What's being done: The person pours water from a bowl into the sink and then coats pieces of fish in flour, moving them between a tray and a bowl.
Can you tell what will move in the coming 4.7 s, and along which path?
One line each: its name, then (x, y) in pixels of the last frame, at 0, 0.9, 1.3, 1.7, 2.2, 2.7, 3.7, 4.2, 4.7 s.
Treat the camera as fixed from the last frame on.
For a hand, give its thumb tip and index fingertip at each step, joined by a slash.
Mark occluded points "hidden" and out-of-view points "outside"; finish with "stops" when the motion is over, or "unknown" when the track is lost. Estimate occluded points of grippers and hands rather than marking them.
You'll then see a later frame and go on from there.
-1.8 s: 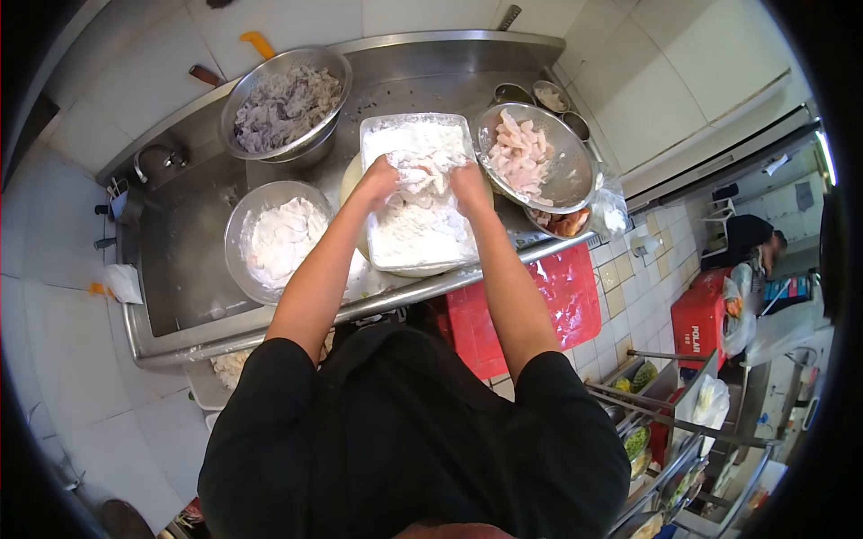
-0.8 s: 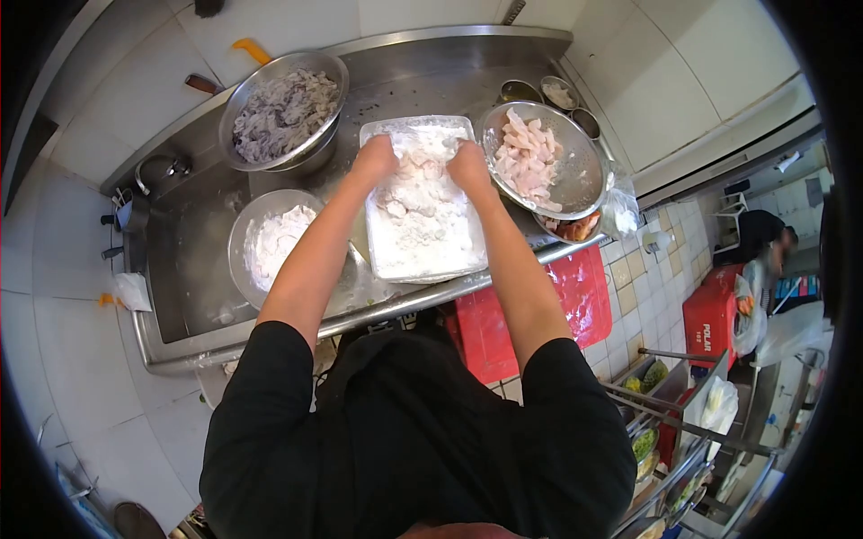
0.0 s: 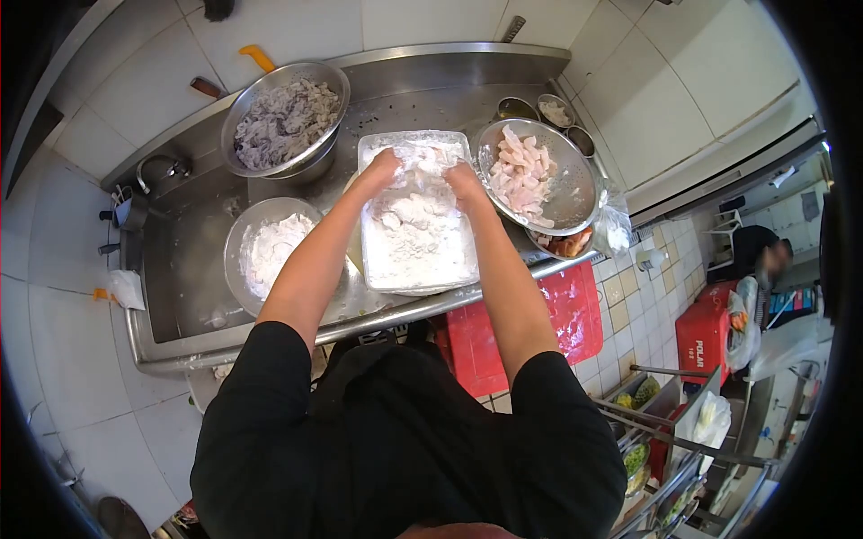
handful of floured fish pieces: (422, 162) (403, 151) (364, 166) (290, 228) (291, 243) (291, 243) hidden hidden hidden
floured fish piece: hidden hidden hidden (428, 154) (427, 164) (245, 191) hidden hidden hidden
left hand: (400, 168)/(404, 161) (382, 151)/(380, 145) (353, 164)/(363, 157) (279, 226)/(282, 216) (242, 249)/(239, 240) (227, 287)/(213, 276) (396, 217)/(404, 191) (406, 218)/(410, 205) (393, 185)/(399, 180)
right hand: (442, 172)/(440, 164) (455, 163)/(457, 163) (409, 183)/(404, 172) (441, 158)/(440, 132) (431, 162)/(425, 160) (256, 202)/(249, 182) (446, 225)/(443, 196) (458, 221)/(450, 203) (458, 202)/(455, 183)

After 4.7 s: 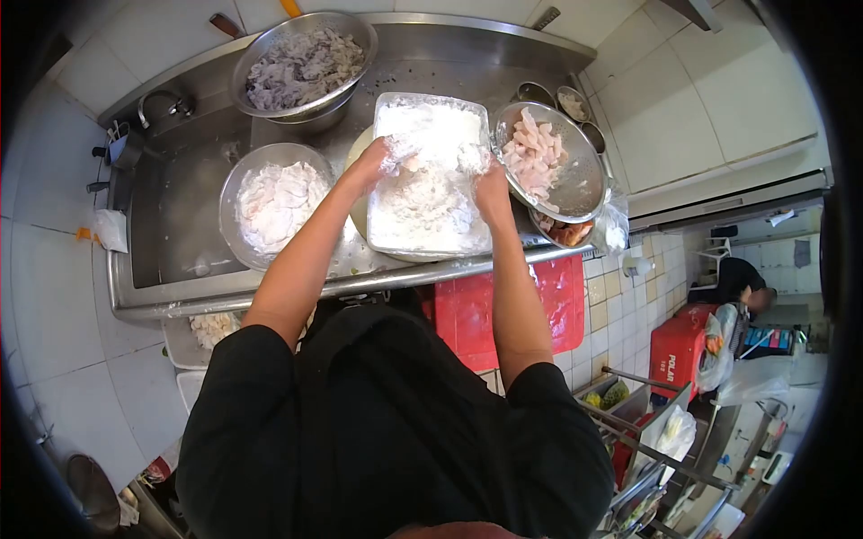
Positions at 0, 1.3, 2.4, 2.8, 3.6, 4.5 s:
handful of floured fish pieces: (434, 162) (439, 138) (438, 135) (436, 133) (271, 203) hidden
left hand: (411, 143)/(417, 140) (405, 143)/(405, 139) (410, 150)/(414, 137) (412, 130)/(412, 126) (242, 218)/(240, 208) (427, 179)/(436, 160)
right hand: (472, 172)/(471, 152) (478, 137)/(482, 120) (462, 142)/(464, 132) (470, 155)/(469, 146) (286, 210)/(278, 197) (444, 183)/(452, 162)

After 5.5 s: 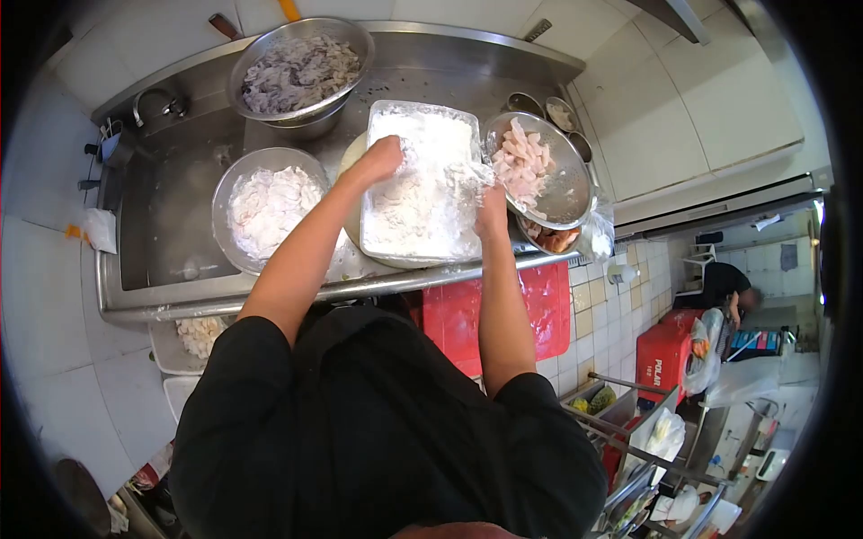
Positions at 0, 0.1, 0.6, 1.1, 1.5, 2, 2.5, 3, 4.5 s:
handful of floured fish pieces: (465, 179) (462, 184) (450, 172) (467, 175) (465, 183) (411, 180) (457, 199) (421, 181) (453, 167)
left hand: (399, 157)/(397, 152) (398, 150)/(395, 148) (341, 168)/(347, 161) (184, 380)/(175, 373) (173, 304)/(162, 286) (338, 206)/(348, 183) (393, 193)/(394, 190) (419, 169)/(418, 167) (423, 143)/(416, 140)
right hand: (472, 180)/(468, 167) (473, 177)/(466, 165) (466, 170)/(457, 168) (470, 163)/(464, 154) (456, 186)/(452, 173) (425, 186)/(419, 166) (476, 178)/(462, 171) (438, 173)/(433, 164) (461, 169)/(458, 159)

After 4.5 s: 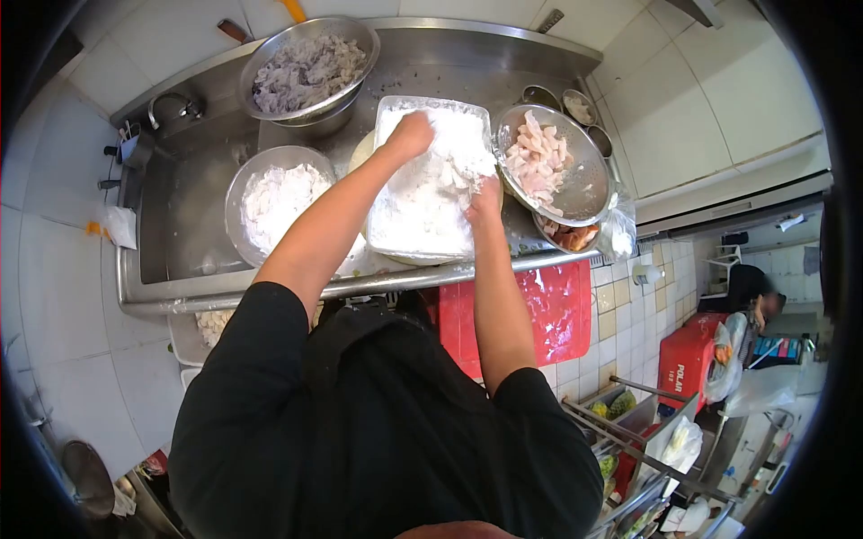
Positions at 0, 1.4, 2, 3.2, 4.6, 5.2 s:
handful of floured fish pieces: (461, 162) (261, 215) hidden hidden hidden hidden
handful of floured fish pieces: hidden hidden (419, 185) (436, 180) (268, 192) (281, 198)
left hand: (430, 137)/(424, 135) (248, 212)/(245, 198) (389, 204)/(384, 171) (405, 165)/(404, 161) (255, 198)/(255, 188) (269, 216)/(259, 194)
right hand: (469, 163)/(467, 153) (288, 240)/(266, 231) (439, 184)/(438, 173) (471, 181)/(473, 164) (299, 188)/(294, 168) (432, 177)/(431, 168)

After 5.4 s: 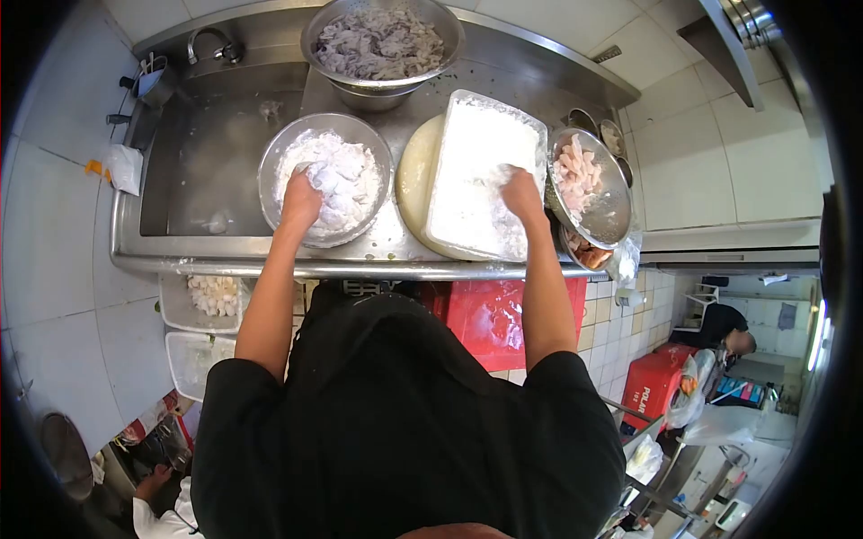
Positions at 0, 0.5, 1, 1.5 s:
handful of floured fish pieces: (337, 168) (315, 177) hidden hidden
left hand: (320, 190)/(316, 166) (304, 197)/(303, 176) (317, 214)/(307, 191) (418, 218)/(417, 193)
right hand: (508, 183)/(507, 173) (466, 152)/(460, 132) (406, 165)/(411, 144) (474, 194)/(472, 173)

